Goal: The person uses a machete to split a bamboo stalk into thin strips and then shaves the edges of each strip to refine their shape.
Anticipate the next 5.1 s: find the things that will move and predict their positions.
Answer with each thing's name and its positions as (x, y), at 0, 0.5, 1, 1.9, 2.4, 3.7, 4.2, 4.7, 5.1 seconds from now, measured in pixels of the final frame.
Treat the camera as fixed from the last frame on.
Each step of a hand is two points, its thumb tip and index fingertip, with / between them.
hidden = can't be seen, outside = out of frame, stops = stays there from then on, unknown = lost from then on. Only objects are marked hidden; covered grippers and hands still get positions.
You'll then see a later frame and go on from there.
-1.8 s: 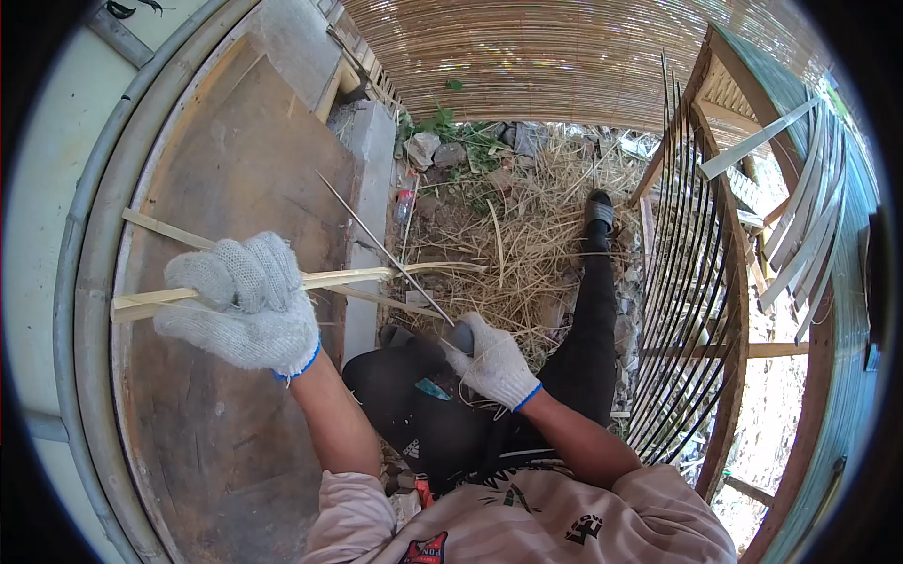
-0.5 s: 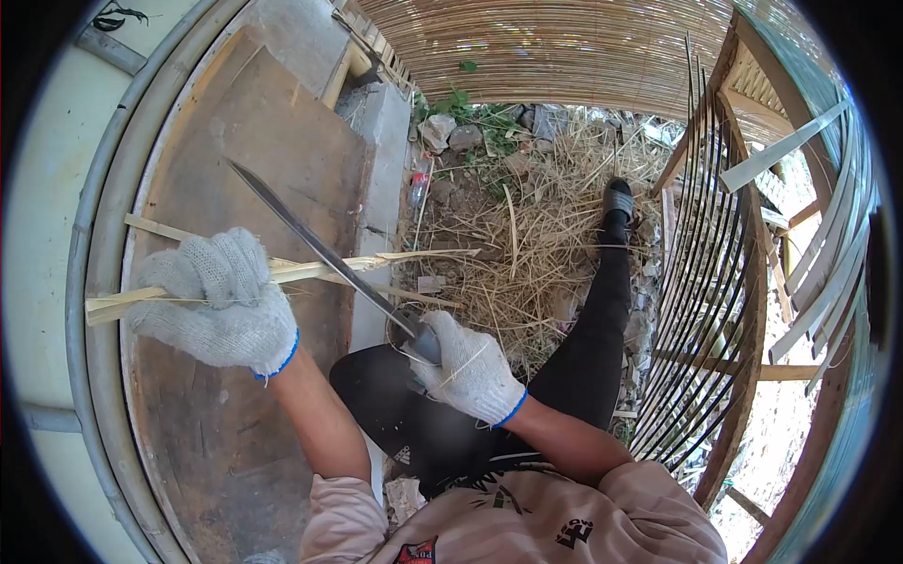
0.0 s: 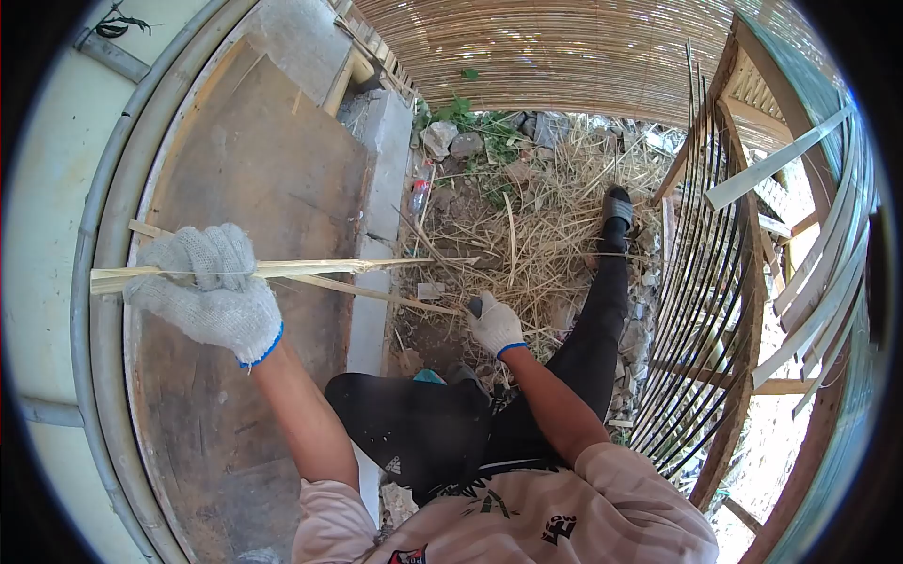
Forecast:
machete: (440, 259) (453, 260) (495, 285) (470, 272) (487, 272) (486, 305) (355, 274) (334, 272) (333, 276)
bamboo strip with green skin: (310, 266) (309, 246) (340, 262) (326, 278) (332, 275) (236, 302) (239, 298) (250, 301) (258, 287)
left hand: (124, 295)/(186, 276) (118, 276)/(175, 263) (130, 251)/(144, 277) (112, 276)/(130, 291) (126, 263)/(139, 277) (129, 308)/(174, 278) (153, 246)/(173, 239) (155, 247)/(176, 252) (153, 243)/(171, 251)
right hand: (469, 314)/(483, 304) (480, 301)/(492, 296) (516, 309)/(523, 304) (499, 302)/(506, 296) (503, 300)/(509, 295) (493, 366)/(509, 363) (390, 374)/(414, 357) (373, 354)/(396, 346) (377, 351)/(406, 347)

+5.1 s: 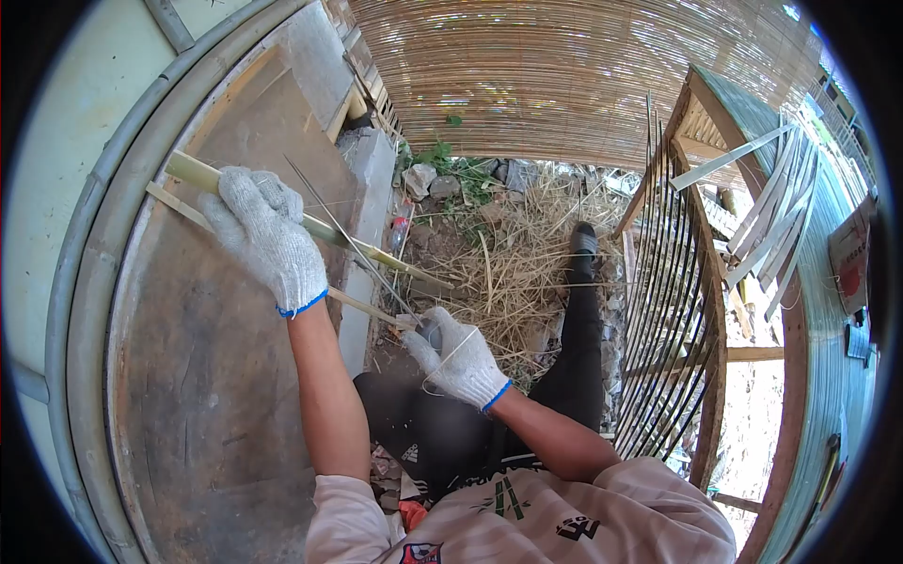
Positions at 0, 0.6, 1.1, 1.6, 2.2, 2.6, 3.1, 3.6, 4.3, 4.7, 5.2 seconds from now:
machete: (370, 262) (397, 279) (388, 273) (366, 263) (442, 280) (452, 286) (456, 281) (467, 300) (440, 276) (393, 249) (428, 268)
bamboo strip with green skin: (336, 237) (337, 238) (322, 241) (328, 228) (359, 202) (344, 204) (353, 190) (368, 182) stops
left hand: (233, 169)/(245, 186) (224, 172)/(230, 178) (208, 195)/(212, 195) (228, 190)/(214, 178) (245, 134)/(244, 127) (230, 117)/(230, 113) (228, 98)/(237, 97) (254, 83)/(260, 79) (245, 104)/(254, 121) (239, 111)/(247, 126) (247, 94)/(258, 116)
right hand: (410, 332)/(432, 333) (427, 318)/(451, 328) (411, 321)/(428, 318) (407, 314)/(425, 306) (454, 301)/(469, 305) (462, 308)/(476, 313) (472, 299)/(481, 311) (484, 307)/(494, 325) (463, 311)/(469, 322) (421, 294)/(426, 297) (449, 296)/(457, 310)

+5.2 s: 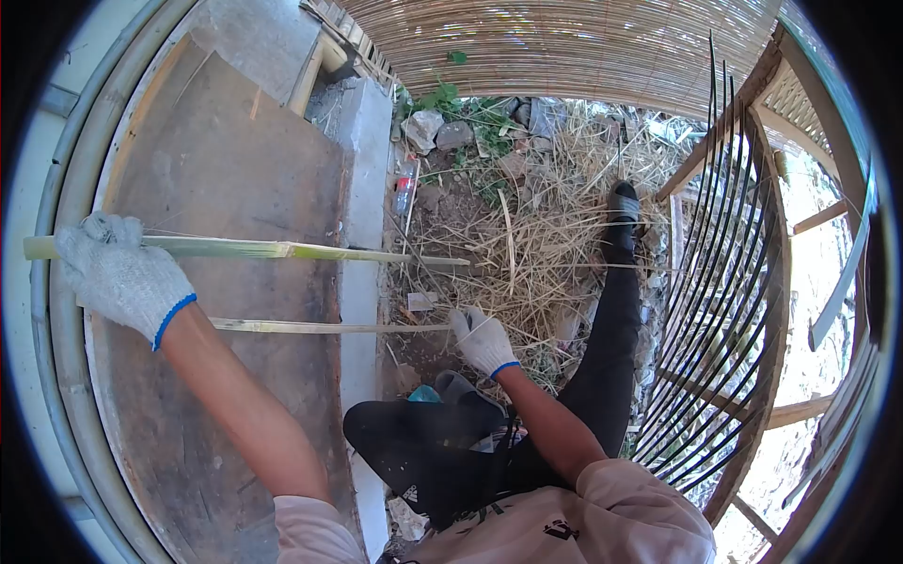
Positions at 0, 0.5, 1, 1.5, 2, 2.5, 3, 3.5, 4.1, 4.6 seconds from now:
machete: (427, 275) (452, 275) (471, 288) (473, 282) (487, 301) (483, 324) (381, 284) (325, 311) (428, 310) (416, 281)
bamboo strip with green skin: (282, 250) (286, 235) (286, 240) (281, 244) (281, 249) (266, 279) (181, 372) (211, 406) (237, 374) (265, 326)
left hand: (74, 220)/(94, 245) (83, 201)/(97, 221) (79, 214)/(100, 225) (83, 213)/(98, 245) (82, 220)/(96, 251) (65, 274)/(80, 265) (73, 358)/(95, 335) (103, 415)/(140, 415) (92, 368)/(123, 391) (82, 360)/(118, 373)
right hand: (454, 314)/(467, 323) (471, 305)/(482, 315) (491, 314)/(502, 326) (490, 305)/(501, 316) (501, 309)/(513, 320) (499, 347)/(514, 350) (422, 371)/(432, 367) (383, 374)/(391, 371) (457, 348)/(467, 350) (451, 323)/(459, 329)

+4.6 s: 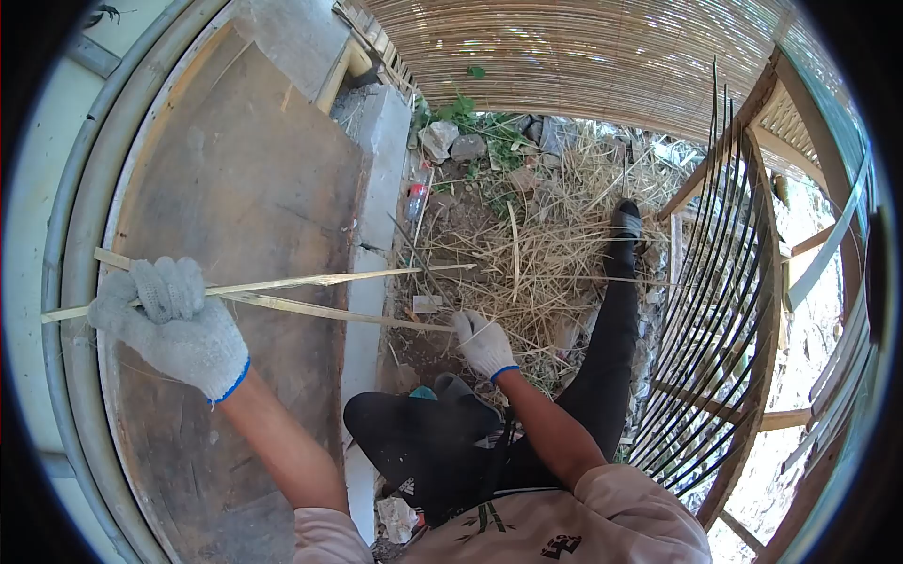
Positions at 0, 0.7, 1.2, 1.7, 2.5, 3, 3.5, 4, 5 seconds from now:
machete: (427, 275) (480, 283) (487, 286) (506, 326) (506, 296) (569, 280) (593, 310) (386, 391) (465, 315)
bamboo strip with green skin: (296, 282) (335, 275) (336, 277) (287, 368) (309, 473) (386, 445) (436, 466) (469, 340) (511, 346)
left hand: (104, 289)/(141, 308) (95, 300)/(124, 313) (92, 315)/(138, 337) (144, 452)/(186, 430) outside (291, 512)/(304, 498) (388, 517)/(382, 493) (443, 470)/(443, 469) (474, 466)/(472, 460)
right hand: (458, 316)/(465, 324) (493, 300)/(500, 315) (499, 307)/(505, 319) (511, 355)/(520, 365) (485, 361)/(491, 366) (506, 318)/(510, 317) (499, 375)/(508, 359) (502, 431)/(486, 392) (563, 349)/(521, 312)

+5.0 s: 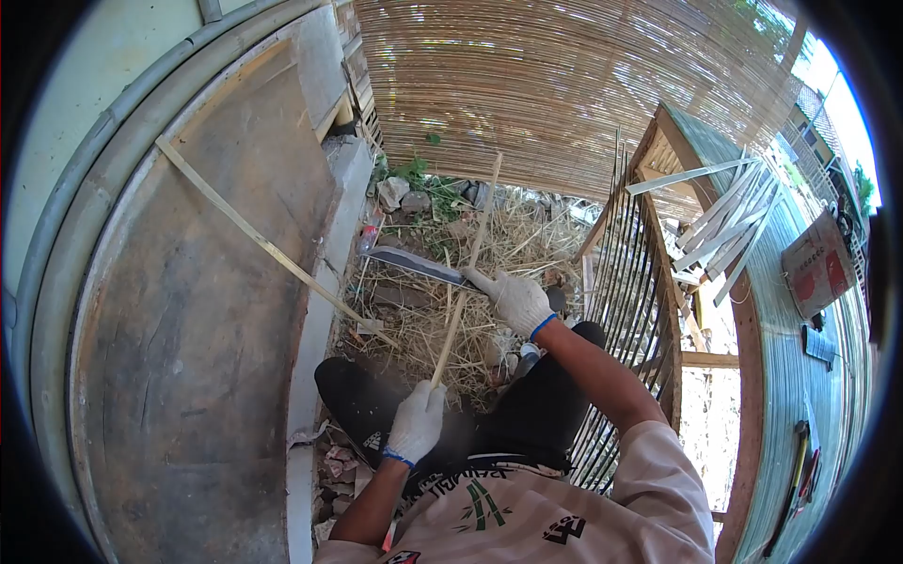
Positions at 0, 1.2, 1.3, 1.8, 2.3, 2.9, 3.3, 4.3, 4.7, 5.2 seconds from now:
machete: (430, 269) (523, 214) (523, 220) (405, 327) (406, 341) (494, 198) (463, 199) (383, 345) (414, 258) (510, 172)
bamboo strip with green skin: (467, 279) (413, 203) (419, 218) (430, 286) (429, 306) (457, 310) (428, 311) (422, 267) (434, 302) (402, 340)
left hand: (441, 389)/(436, 395) (407, 389)/(400, 378) (407, 379)/(403, 372) (427, 369)/(430, 375) (427, 375)/(432, 387) (442, 408)/(451, 418) (404, 439)/(414, 448) (411, 396)/(410, 397) (406, 438)/(405, 438) (379, 495)/(383, 490)
right hand: (501, 298)/(471, 265) (512, 275)/(510, 266) (511, 283)/(507, 271) (444, 352)/(462, 338) (438, 347)/(457, 329) (503, 217)/(521, 219) (490, 202)/(514, 200) (430, 355)/(413, 322) (456, 280)/(445, 252) (526, 204)/(529, 191)

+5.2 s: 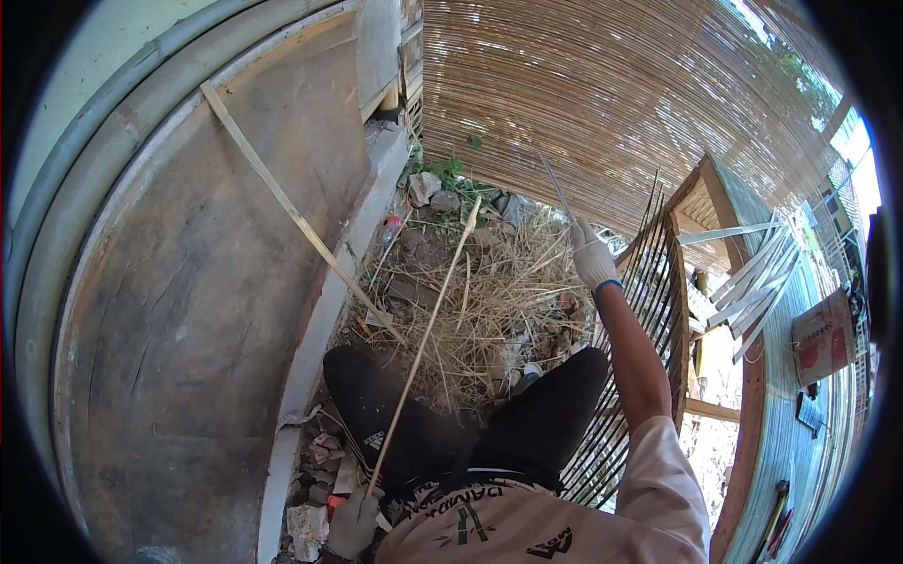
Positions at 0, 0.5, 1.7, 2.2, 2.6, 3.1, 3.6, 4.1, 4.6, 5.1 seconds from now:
machete: (560, 195) (403, 350) (408, 360) (420, 327) (506, 251) (447, 294) (417, 338) (496, 242) (497, 262) (419, 340)
bamboo strip with green skin: (423, 343) (448, 303) (456, 297) (442, 338) (479, 371) (463, 326) (457, 304) (476, 353) (470, 342) (465, 320)
left hand: (375, 496)/(378, 491) (418, 413)/(431, 409) (428, 404)/(440, 407) (416, 434)/(427, 445) (413, 490)/(423, 501) (416, 446)/(422, 451) (420, 423)/(420, 427) (409, 483)/(409, 484) (409, 459)/(404, 451) (413, 428)/(407, 418)
right hand: (570, 229)/(573, 216) (458, 367)/(445, 335) (463, 380)/(449, 345) (467, 348)/(458, 320) (532, 286)/(526, 261) (492, 325)/(489, 291) (464, 360)/(453, 324) (528, 277)/(524, 250) (520, 296)/(527, 271) (470, 367)/(459, 334)

